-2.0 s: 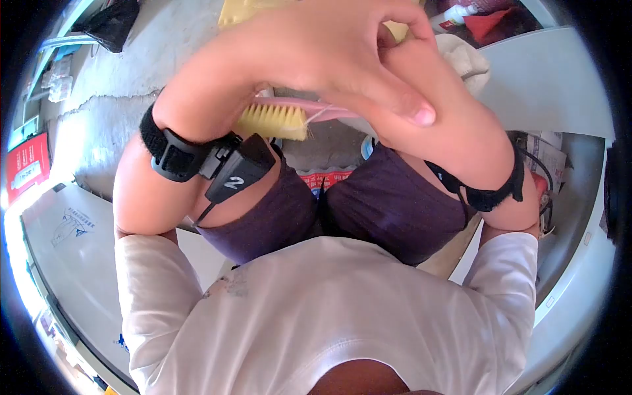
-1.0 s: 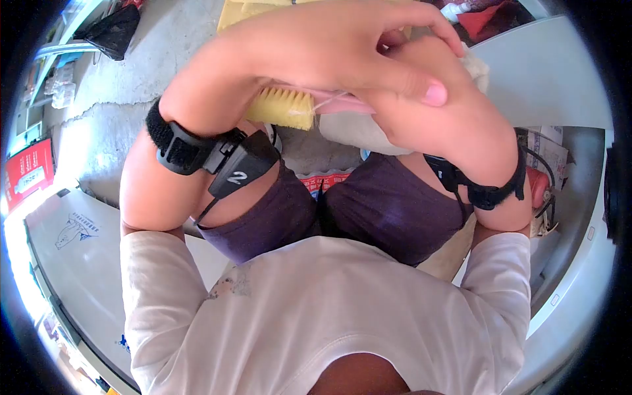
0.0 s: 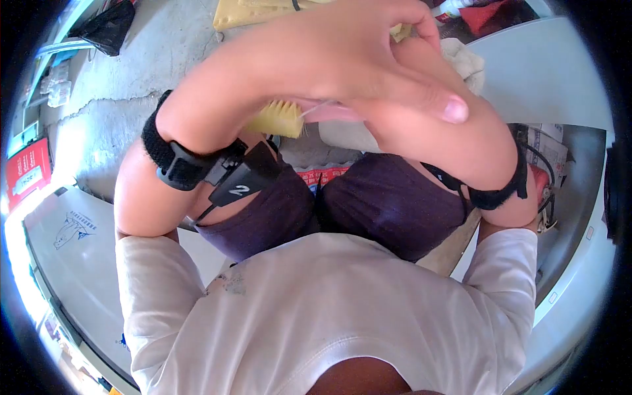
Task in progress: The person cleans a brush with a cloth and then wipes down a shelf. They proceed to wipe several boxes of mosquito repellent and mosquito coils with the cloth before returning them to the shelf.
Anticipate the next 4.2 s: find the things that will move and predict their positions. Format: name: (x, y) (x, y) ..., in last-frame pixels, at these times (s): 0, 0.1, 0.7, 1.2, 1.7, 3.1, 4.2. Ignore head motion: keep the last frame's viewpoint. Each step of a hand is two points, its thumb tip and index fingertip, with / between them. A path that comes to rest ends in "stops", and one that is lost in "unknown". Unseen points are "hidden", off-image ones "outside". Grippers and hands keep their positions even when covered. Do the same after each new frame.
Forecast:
pink brush with yellow bristles: (301, 111) (306, 111) (309, 106) (301, 109) (313, 103) (314, 105) (300, 84)
white cloth: (355, 133) (355, 131) (360, 128) (363, 129) (359, 131) (360, 127) (353, 106)
left hand: (509, 154)/(448, 73) (524, 142)/(436, 55) (463, 105)/(469, 55) (424, 97)/(472, 29) (493, 139)/(435, 58) (484, 98)/(458, 28) (356, 30)/(419, 8)
right hand: (363, 100)/(336, 93) (377, 102)/(354, 98) (369, 82)/(362, 74) (374, 93)/(337, 76) (384, 106)/(367, 91) (372, 82)/(358, 77) (373, 75)/(334, 53)

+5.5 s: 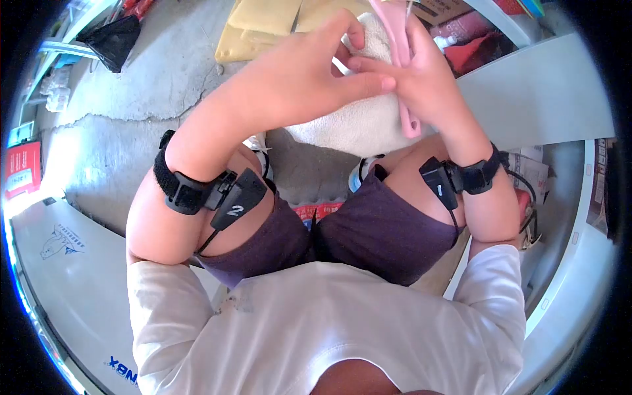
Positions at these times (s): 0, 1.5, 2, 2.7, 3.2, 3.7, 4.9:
pink brush with yellow bristles: (398, 39) (430, 53) (365, 62) (417, 68) (446, 69) (350, 84) (433, 70)
white cloth: (355, 117) (366, 145) (375, 149) (378, 162) (364, 168) (390, 166) (364, 165)
left hand: (375, 81)/(356, 45) (409, 117)/(414, 118) (419, 136)/(387, 137) (427, 122)/(398, 145) (414, 144)/(418, 145) (424, 157)/(390, 157) (414, 127)/(414, 139)
right hand: (353, 63)/(371, 2) (376, 114)/(394, 9) (355, 104)/(359, 49) (378, 119)/(367, 49) (375, 140)/(380, 45) (355, 127)/(352, 72) (357, 118)/(373, 40)

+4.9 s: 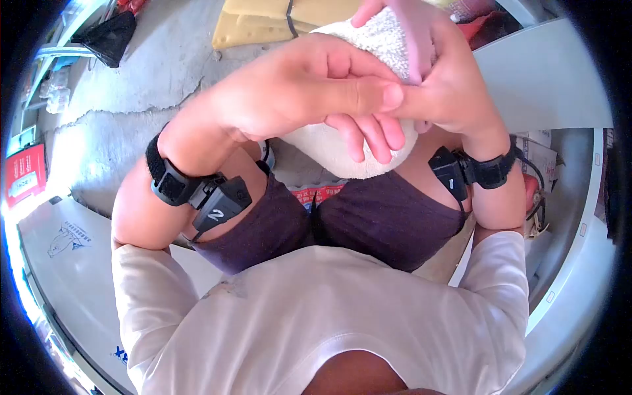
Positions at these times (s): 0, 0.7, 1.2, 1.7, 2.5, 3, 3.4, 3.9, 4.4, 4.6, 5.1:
pink brush with yellow bristles: (419, 30) (319, 42) (444, 32) (437, 29) (357, 45) (434, 33) (452, 27) (363, 48) (414, 27) (437, 30) (468, 22)
white cloth: (346, 138) (376, 139) (367, 129) (345, 134) (373, 127) (361, 134) (347, 143) (372, 127) (360, 121) (358, 128) (337, 145)
left hand: (401, 93)/(406, 110) (434, 122)/(381, 118) (436, 81)/(412, 107) (413, 93)/(418, 115) (423, 104)/(375, 99) (415, 94)/(413, 107) (407, 106)/(428, 114) (433, 110)/(385, 110) (437, 86)/(390, 99) (433, 87)/(407, 106) (413, 103)/(427, 112)
right hand: (335, 87)/(348, 4) (343, 80)/(343, 36) (378, 90)/(380, 5) (383, 102)/(372, 19) (350, 83)/(359, 19) (391, 95)/(380, 11) (384, 107)/(378, 19) (353, 86)/(349, 14) (337, 52)/outside (374, 86)/(382, 8) (395, 108)/(393, 8)

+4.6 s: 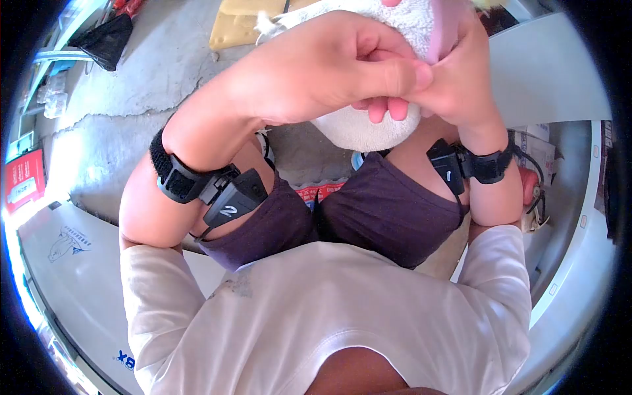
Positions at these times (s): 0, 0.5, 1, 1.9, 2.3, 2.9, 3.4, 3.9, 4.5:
pink brush with yellow bristles: (444, 22) (473, 15) (359, 33) (398, 10) hidden hidden hidden hidden hidden
white cloth: (363, 120) (344, 136) (371, 114) (376, 91) (362, 53) (341, 59) (331, 39) (341, 37) (372, 158)
left hand: (437, 78)/(411, 98) (419, 93)/(430, 103) (434, 107)/(378, 91) (387, 93)/(387, 65) (372, 28)/outside (361, 10)/outside outside outside (406, 116)/(371, 43)
right hand: (379, 78)/(384, 4) (400, 100)/(396, 5) (353, 72)/(352, 3) (361, 46)/outside (397, 4)/outside outside unknown

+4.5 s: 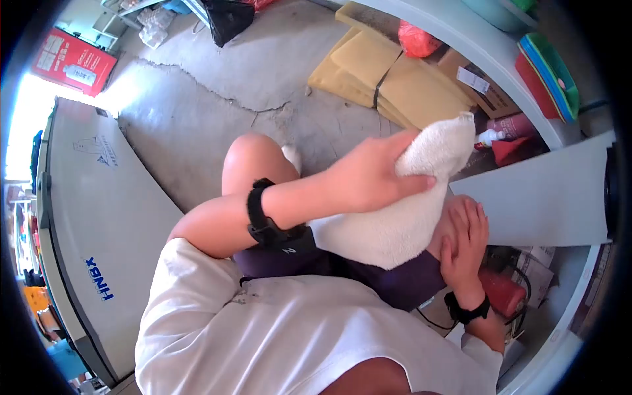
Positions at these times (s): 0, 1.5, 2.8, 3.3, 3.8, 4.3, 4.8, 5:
white cloth: (405, 202) (346, 141) (80, 160) (50, 96) hidden outside outside (224, 41)
left hand: (430, 184)/(428, 143) (384, 138)/(387, 121) (72, 138)/(86, 134) (51, 86)/(63, 82) unknown
right hand: (447, 238)/(455, 210) (472, 191)/(463, 179) unknown

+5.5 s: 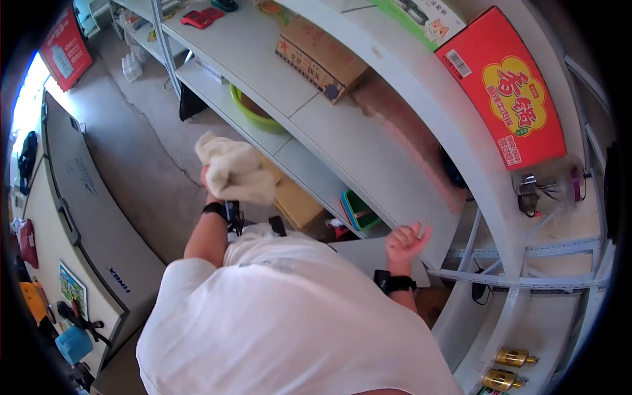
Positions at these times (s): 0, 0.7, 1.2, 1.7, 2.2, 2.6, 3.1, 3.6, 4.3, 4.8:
white cloth: (235, 170) (214, 136) (410, 191) (494, 151) (493, 154) (445, 74) (434, 62) (409, 36) (411, 45) (443, 81)
left hand: (204, 164)/(213, 156) (205, 148)/(222, 111) (279, 113)/(299, 72) (418, 64)/(419, 52) (413, 57)/(416, 52) (410, 60)/(407, 52) (377, 35)/(383, 23) (377, 34)/(372, 22) (374, 35)/(369, 24) (373, 36)/(374, 23)
right hand: (433, 222)/(415, 237) (199, 185)/(239, 133) (440, 212)/(473, 216) (489, 162)/(506, 156) (495, 159)/(509, 161) (435, 86)/(460, 77) (430, 75)/(453, 69) (406, 53)/(430, 44) (407, 69)/(431, 54) (438, 103)/(464, 99)

